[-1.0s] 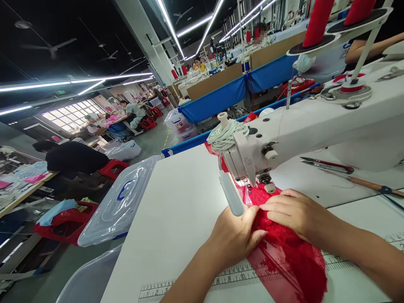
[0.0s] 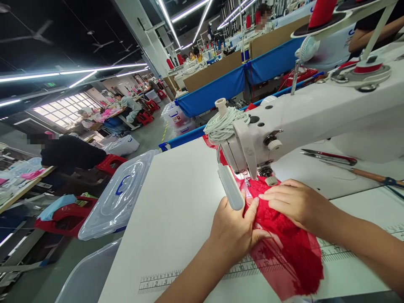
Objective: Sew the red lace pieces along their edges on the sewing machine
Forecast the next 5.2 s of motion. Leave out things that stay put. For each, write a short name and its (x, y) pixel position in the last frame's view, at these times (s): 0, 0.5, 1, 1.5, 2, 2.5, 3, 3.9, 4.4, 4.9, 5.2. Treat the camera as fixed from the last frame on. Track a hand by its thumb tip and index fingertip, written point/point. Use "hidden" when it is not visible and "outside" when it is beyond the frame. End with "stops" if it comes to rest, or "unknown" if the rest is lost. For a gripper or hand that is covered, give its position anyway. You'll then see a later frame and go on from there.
red lace and mesh piece: (283, 237) (281, 234) (280, 236) (280, 235) (274, 228) (273, 226) (266, 222) (267, 186) (274, 184) (278, 183) (283, 180)
small white fabric piece: hidden outside (307, 302) (304, 299) (289, 291) (290, 299) (283, 298) (272, 210) (283, 211) (287, 217) (293, 215)
red triangular fabric piece: hidden hidden hidden hidden hidden outside outside outside (264, 302) outside (268, 300)
left hand: (278, 236)/(256, 199) (275, 233)/(255, 195) (276, 236)/(257, 200) (276, 238)/(257, 200) (267, 226)/(253, 195) (270, 234)/(255, 202) (239, 221)/(242, 223) (255, 188)/(243, 200) (260, 189)/(245, 197) (247, 187)/(243, 196) (258, 200)/(243, 197)
right hand: (278, 202)/(263, 207) (275, 199)/(259, 200) (277, 203)/(261, 206) (280, 201)/(260, 203) (282, 197)/(259, 198) (286, 198)/(261, 201) (290, 230)/(263, 208) (268, 185)/(289, 199) unknown

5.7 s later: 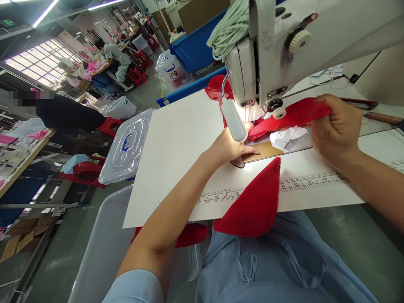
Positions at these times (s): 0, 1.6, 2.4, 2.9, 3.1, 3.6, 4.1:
red lace and mesh piece: (289, 116) (264, 156) (264, 155) (263, 154) (263, 156) stops
small white fabric piece: (289, 138) (268, 192) (266, 192) stops
left hand: (258, 150)/(246, 140) (248, 145)/(253, 148) (270, 173)/(252, 146) stops
right hand: (314, 107)/(303, 122) (280, 137)/(274, 150) (286, 144)/(268, 149) (284, 141)/(265, 144) (283, 142)/(264, 145) (276, 143)/(268, 149) (277, 145)/(268, 151)

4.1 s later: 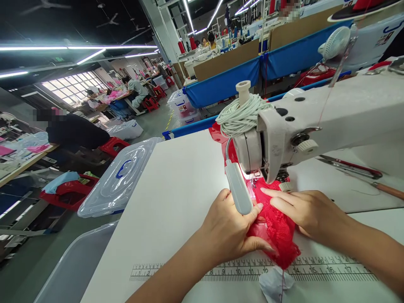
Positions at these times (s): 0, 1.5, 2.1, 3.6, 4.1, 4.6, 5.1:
red lace and mesh piece: (273, 224) (270, 216) (270, 216) (269, 213) (266, 213) (257, 203) (258, 206)
small white fabric piece: (276, 284) (273, 280) (272, 280) (273, 273) (274, 262) hidden hidden
red lace and mesh piece: (218, 134) (218, 134) (218, 134) (218, 134) (218, 134) (218, 140) (217, 146)
left hand: (282, 257)/(259, 208) (276, 245)/(255, 202) (280, 247)/(258, 202) (281, 243)/(256, 200) (283, 242)/(261, 199) unknown
right hand: (286, 206)/(276, 211) (292, 205)/(274, 204) (290, 201)/(285, 212) (285, 198)/(284, 207) (290, 199)/(276, 203) (286, 202)/(275, 203) (281, 204)/(269, 200)

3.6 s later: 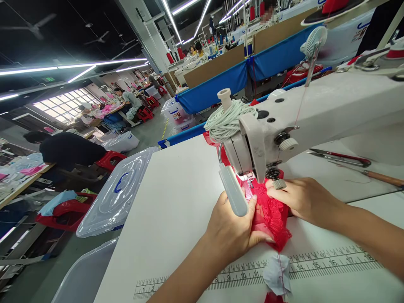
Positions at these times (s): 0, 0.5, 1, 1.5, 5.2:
red lace and mesh piece: (268, 212) (265, 213) (256, 204) (257, 207) (279, 181)
small white fabric piece: (277, 274) (278, 262) hidden hidden (273, 209)
red triangular fabric piece: (273, 298) hidden hidden hidden outside
red lace and mesh piece: (213, 141) (213, 141) (214, 146) (214, 150) (214, 150)
right hand: (282, 196)/(283, 205) (288, 196)/(275, 202) (285, 200)/(274, 202) (280, 202)/(268, 200) (302, 171)/(295, 171)

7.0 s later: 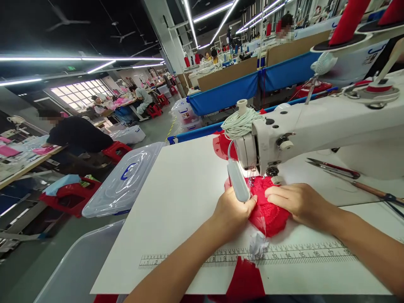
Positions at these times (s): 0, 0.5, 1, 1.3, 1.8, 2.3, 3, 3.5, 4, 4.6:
small white fabric piece: (258, 245) (264, 250) (263, 247) (265, 247) (264, 245) (264, 246) (265, 244) (264, 246) (263, 247) (274, 250)
red triangular fabric piece: (245, 282) (256, 252) stops
left hand: (250, 201)/(252, 204) (273, 230)/(255, 199) (273, 235)/(258, 198) (273, 233)/(257, 198) (271, 231)/(257, 196) (270, 230)/(256, 196) (267, 223)/(255, 196) (264, 222)/(254, 193) (268, 231)/(255, 196) (271, 235)/(255, 195)

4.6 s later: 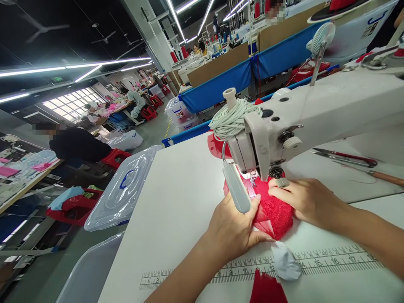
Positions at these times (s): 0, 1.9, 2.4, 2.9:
left hand: (281, 247)/(259, 197) (288, 255)/(264, 205) stops
right hand: (295, 198)/(279, 202) (304, 204)/(291, 214) unknown

